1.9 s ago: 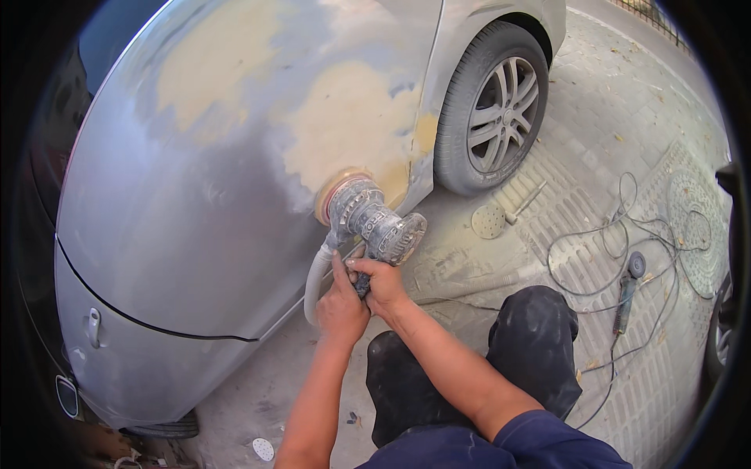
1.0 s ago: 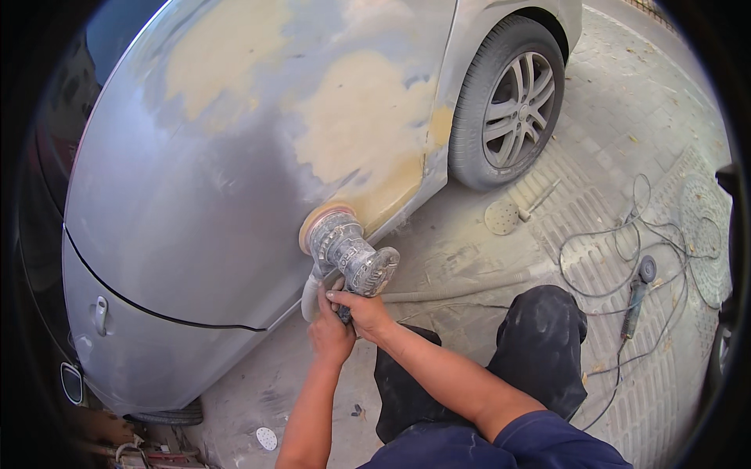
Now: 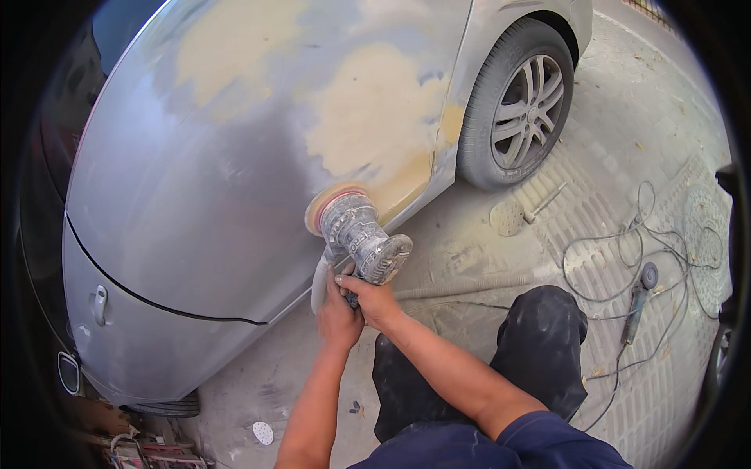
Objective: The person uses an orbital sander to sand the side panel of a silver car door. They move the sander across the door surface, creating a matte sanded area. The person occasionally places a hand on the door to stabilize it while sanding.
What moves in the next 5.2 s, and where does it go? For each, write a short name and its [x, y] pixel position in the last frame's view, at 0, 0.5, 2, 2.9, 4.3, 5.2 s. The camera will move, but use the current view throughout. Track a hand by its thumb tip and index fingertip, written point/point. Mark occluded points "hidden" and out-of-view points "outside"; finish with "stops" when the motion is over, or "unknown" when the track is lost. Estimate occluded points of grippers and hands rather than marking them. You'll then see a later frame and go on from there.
dusty gray orbital sander: [357, 234] [362, 234] [381, 241] [409, 223] [399, 237] [382, 242]
left hand: [359, 298]/[326, 267] [364, 298]/[332, 266] [385, 305]/[357, 271] [411, 290]/[384, 257] [410, 302]/[382, 272] [404, 303]/[374, 286]
right hand: [340, 281]/[344, 278] [344, 282]/[349, 279] [366, 280]/[371, 277] [394, 263]/[398, 260] [385, 276]/[390, 270] [375, 287]/[377, 278]

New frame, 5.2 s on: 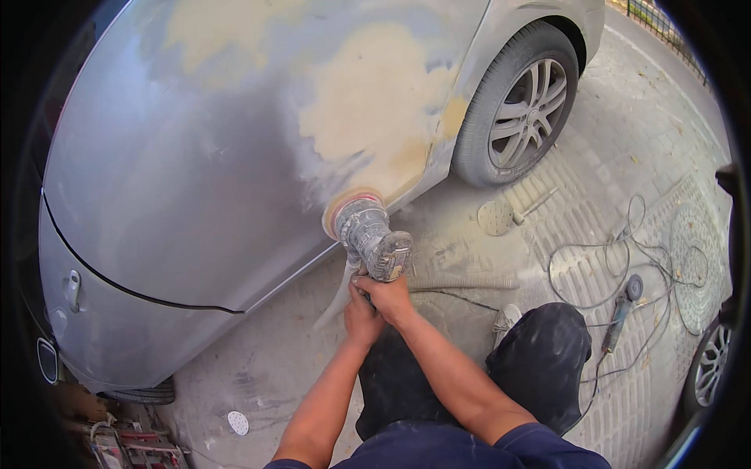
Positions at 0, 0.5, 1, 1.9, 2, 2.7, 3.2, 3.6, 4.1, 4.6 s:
dusty gray orbital sander: [367, 233] [367, 242] [376, 232] [365, 241] [365, 243] [376, 239] [399, 217] [410, 208] [402, 214] [402, 217]
left hand: [386, 298]/[357, 278] [387, 304]/[359, 284] [390, 297]/[363, 279] [388, 304]/[361, 281] [388, 305]/[362, 283] [391, 303]/[366, 278] [397, 285]/[371, 246] [396, 278]/[375, 238] [392, 282]/[373, 245] [392, 284]/[373, 254]
right hand: [358, 281]/[361, 270] [357, 282]/[363, 273] [362, 280]/[366, 267] [359, 286]/[366, 276] [360, 288]/[367, 276] [367, 279]/[374, 268] [380, 259]/[386, 253] [388, 249]/[394, 245] [381, 252]/[387, 248] [379, 253]/[386, 248]

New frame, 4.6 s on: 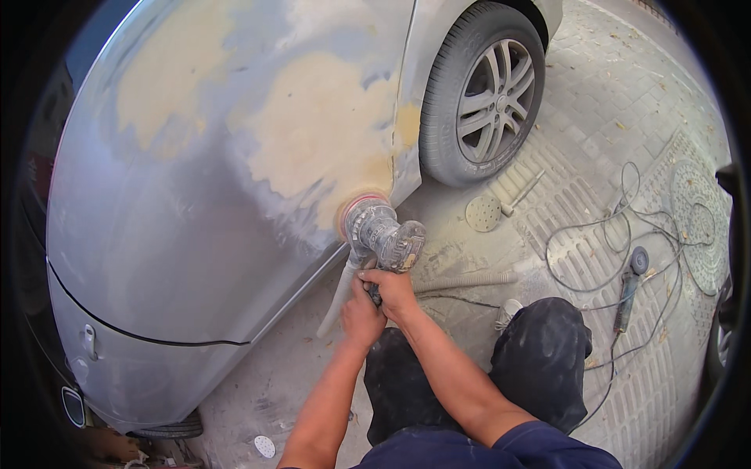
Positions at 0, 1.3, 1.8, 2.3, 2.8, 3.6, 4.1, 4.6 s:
dusty gray orbital sander: [380, 233] [372, 207] [385, 197] [381, 199] [375, 208] [392, 214] stops
left hand: [382, 299]/[359, 273] [353, 284]/[330, 239] [355, 276]/[340, 228] [347, 277]/[335, 228] [350, 286]/[335, 237] [366, 289]/[356, 242] [370, 289]/[360, 243] [375, 290]/[360, 245]
right hand: [361, 272]/[367, 267] [348, 249]/[350, 244] [358, 235]/[361, 232] [354, 235]/[357, 235] [353, 243]/[356, 244] [372, 245]/[375, 248] stops

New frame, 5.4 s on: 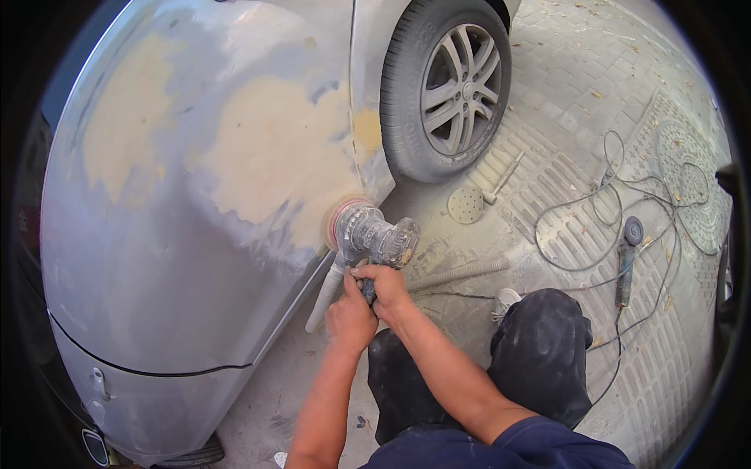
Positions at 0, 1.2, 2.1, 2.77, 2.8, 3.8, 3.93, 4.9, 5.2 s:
dusty gray orbital sander: [371, 236] [360, 245] [361, 246] [363, 238] [367, 233] [340, 271] [338, 269] [336, 274] [342, 273]
left hand: [366, 305]/[344, 268] [375, 311]/[342, 282] [374, 313]/[346, 284] [369, 310]/[340, 278] [372, 306]/[343, 273] [368, 331]/[333, 310] stops
right hand: [353, 268]/[357, 266] [349, 289]/[352, 283] [349, 288]/[352, 283] [350, 282]/[353, 280] [355, 277]/[357, 275] [335, 317]/[337, 311] stops

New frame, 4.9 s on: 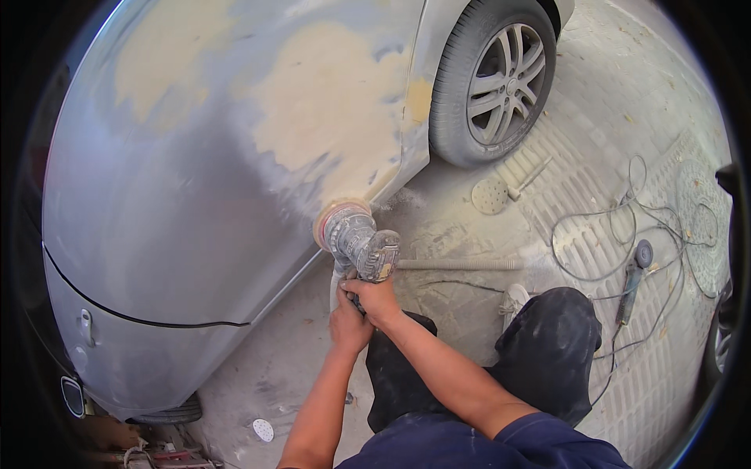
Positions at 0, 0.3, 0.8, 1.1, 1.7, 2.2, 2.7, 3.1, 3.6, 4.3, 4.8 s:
dusty gray orbital sander: [357, 239] [363, 240] [362, 240] [368, 233] [371, 222] [379, 212] [396, 185] [394, 187] [390, 181] [413, 144] [391, 152]
left hand: [375, 305]/[344, 279] [378, 306]/[347, 280] [375, 306]/[346, 279] [376, 301]/[346, 272] [380, 292]/[347, 265] [377, 281]/[349, 246] [377, 259]/[359, 219] [378, 263]/[357, 219] [376, 259]/[356, 218] [108, 94]/[85, 69] [121, 89]/[99, 63]
right hand: [345, 285]/[349, 279] [348, 283]/[352, 280] [346, 286]/[350, 278] [350, 275]/[354, 271] [352, 269]/[357, 263] [358, 255]/[363, 251] [372, 226]/[377, 225] [370, 226]/[375, 223] [370, 223]/[375, 221] [395, 184]/[396, 184] [379, 198]/[383, 195]

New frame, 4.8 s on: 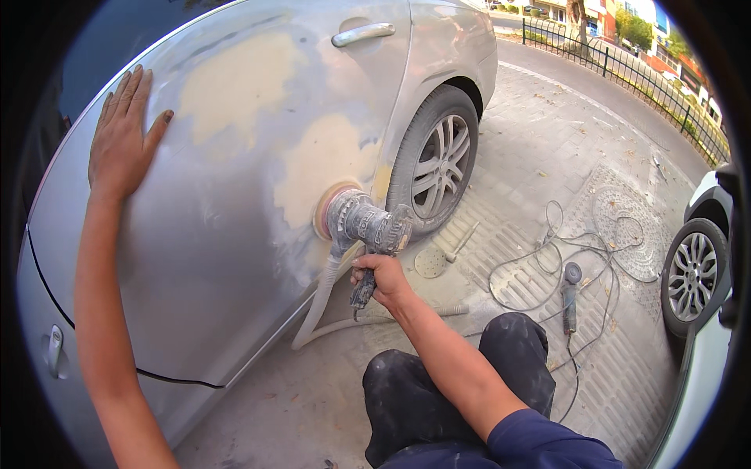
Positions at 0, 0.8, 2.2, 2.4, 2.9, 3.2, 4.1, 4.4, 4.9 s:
dusty gray orbital sander: [364, 222] [390, 209] [409, 198] [409, 193] [409, 195] [403, 210] [394, 232] [384, 233] [382, 235]
right hand: [355, 258]/[358, 256] [378, 247]/[381, 240] [407, 235]/[411, 223] [408, 232]/[413, 221] [410, 231]/[412, 222] [407, 244]/[409, 236] [404, 266]/[403, 253] [395, 269]/[395, 255] [394, 270]/[393, 256]

